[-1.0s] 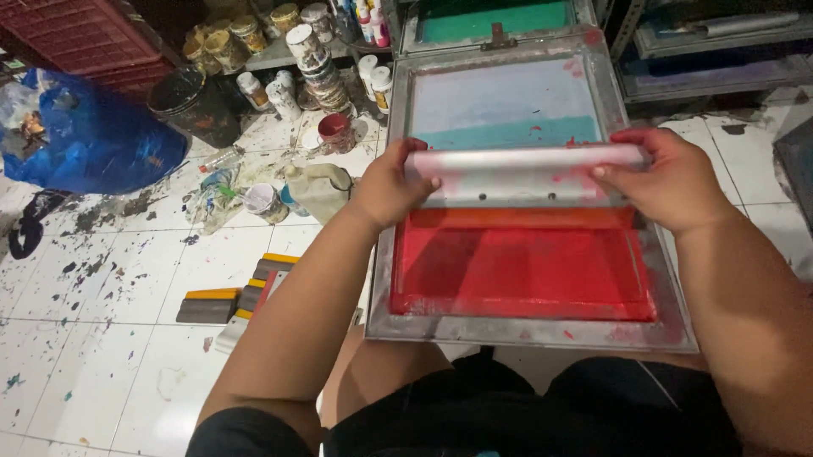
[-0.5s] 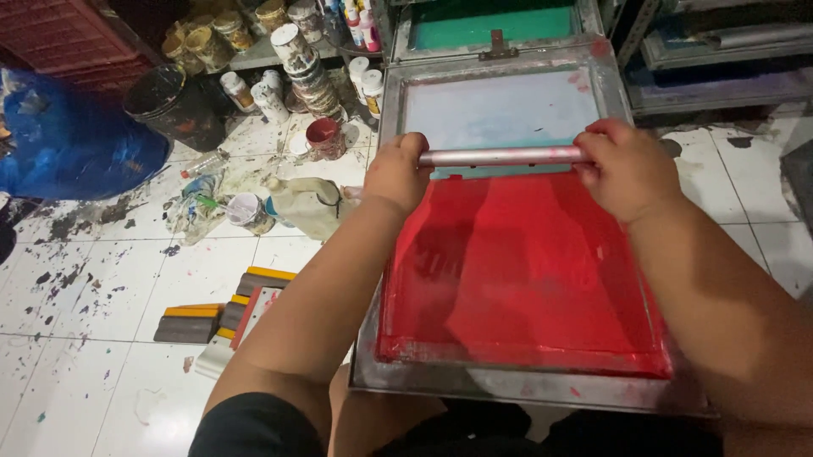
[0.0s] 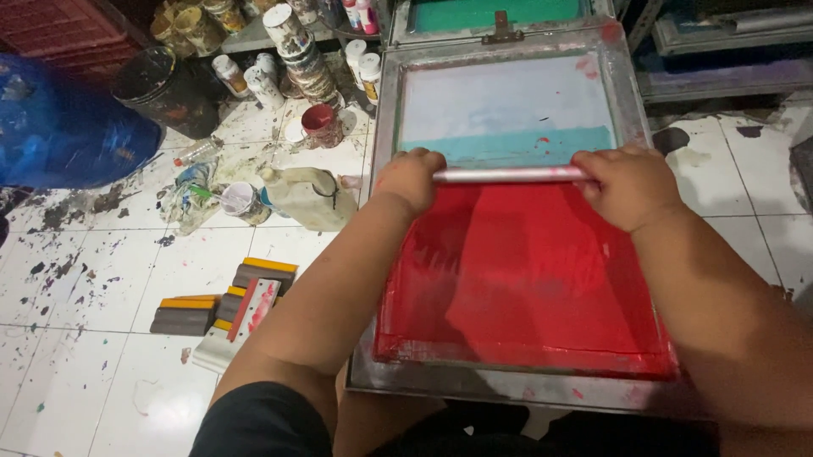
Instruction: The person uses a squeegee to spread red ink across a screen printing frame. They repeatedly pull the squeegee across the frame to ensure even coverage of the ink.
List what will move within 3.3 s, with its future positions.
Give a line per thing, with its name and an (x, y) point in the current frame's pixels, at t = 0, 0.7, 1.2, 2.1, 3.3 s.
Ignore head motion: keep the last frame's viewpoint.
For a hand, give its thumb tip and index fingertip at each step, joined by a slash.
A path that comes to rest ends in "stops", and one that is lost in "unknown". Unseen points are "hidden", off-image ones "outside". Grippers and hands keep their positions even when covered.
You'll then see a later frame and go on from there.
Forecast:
aluminum squeegee with red-inked blade: (508, 176) (524, 296) (528, 343) (571, 370) (721, 357)
metal screen printing frame with red ink: (512, 201) (512, 201) (512, 201) (512, 201) (496, 213)
left hand: (421, 182)/(443, 172) (427, 313)/(442, 296) (435, 356)/(437, 332) (408, 313)/(379, 281) (383, 309)/(352, 285)
right hand: (586, 185)/(577, 168) (610, 327)/(575, 292) (616, 367)/(599, 323) (614, 383)/(636, 367) (730, 405)/(724, 370)

